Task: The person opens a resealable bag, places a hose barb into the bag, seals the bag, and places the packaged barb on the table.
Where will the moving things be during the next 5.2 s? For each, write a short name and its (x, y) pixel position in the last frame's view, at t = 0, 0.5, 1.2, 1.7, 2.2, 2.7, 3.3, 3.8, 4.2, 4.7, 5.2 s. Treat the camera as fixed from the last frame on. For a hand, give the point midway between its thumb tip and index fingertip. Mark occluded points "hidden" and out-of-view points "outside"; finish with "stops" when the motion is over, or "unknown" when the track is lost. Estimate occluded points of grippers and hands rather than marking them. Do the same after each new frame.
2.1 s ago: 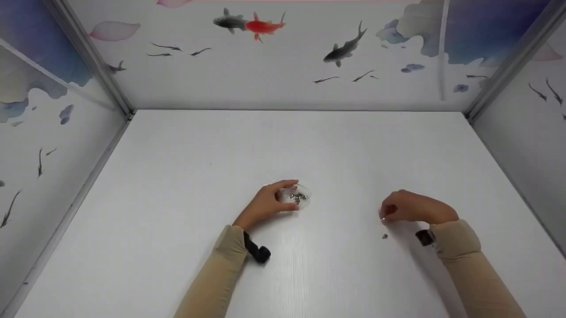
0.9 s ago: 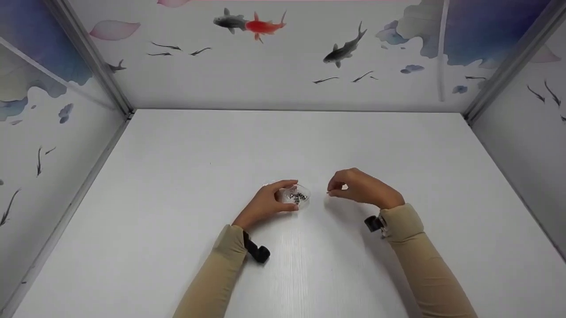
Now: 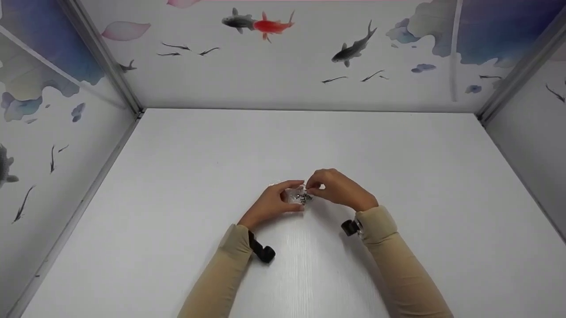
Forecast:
small metal hose barb: (392, 239) (392, 239) (392, 239) (392, 239) (392, 239) (387, 236) (381, 232) (364, 218) (349, 208) (330, 201) (313, 195)
right hand: (311, 193) (311, 192) (353, 203) (385, 227) (394, 240) (394, 239) (387, 233) (370, 222) (355, 214) (335, 204) (319, 198)

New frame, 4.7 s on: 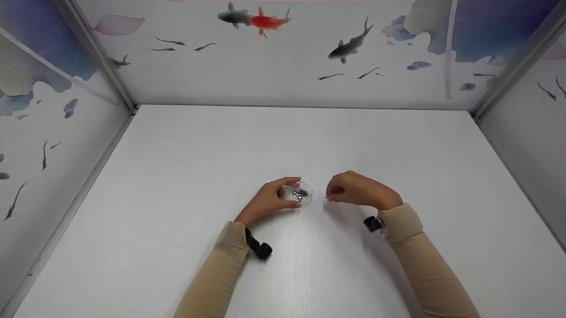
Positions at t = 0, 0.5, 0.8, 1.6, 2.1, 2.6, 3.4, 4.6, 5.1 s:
clear resealable bag with metal hose barbs: (298, 193) (298, 193) (296, 194) (295, 193) (294, 196) (294, 195) (296, 200) (305, 191) (310, 190)
small metal hose barb: (326, 197) (310, 191) (305, 190) hidden hidden hidden hidden hidden hidden
left hand: (305, 193) (305, 192) (305, 192) (305, 192) (302, 180) (301, 176) (304, 184) (296, 169) (296, 171)
right hand: (331, 200) (315, 194) (310, 193) (308, 192) (312, 195) (311, 210) (317, 203) (326, 178) (333, 172)

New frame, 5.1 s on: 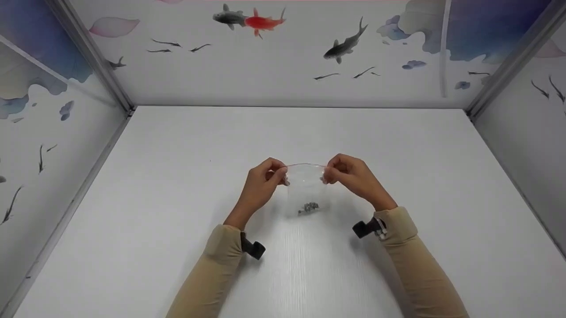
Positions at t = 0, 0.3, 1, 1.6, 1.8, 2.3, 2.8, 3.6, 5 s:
clear resealable bag with metal hose barbs: (306, 190) (306, 187) (309, 180) (306, 180) (308, 178) (308, 183) (309, 185) (309, 187) (307, 191)
left hand: (292, 171) (294, 172) (295, 166) (294, 165) (293, 166) (295, 169) (303, 173) (303, 173) (310, 177)
right hand: (329, 172) (327, 170) (327, 158) (329, 161) (330, 163) (330, 168) (329, 173) (328, 176) (317, 181)

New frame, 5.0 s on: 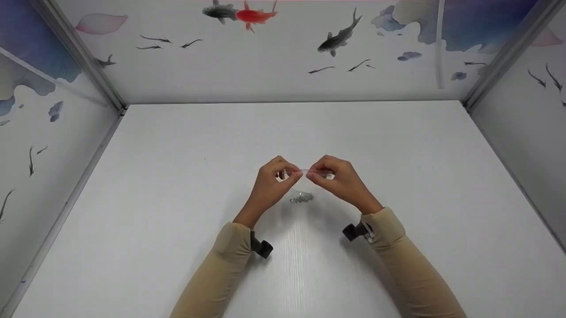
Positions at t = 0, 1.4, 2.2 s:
left hand: (306, 174) (296, 177) (297, 164)
right hand: (312, 177) (324, 178) (326, 168)

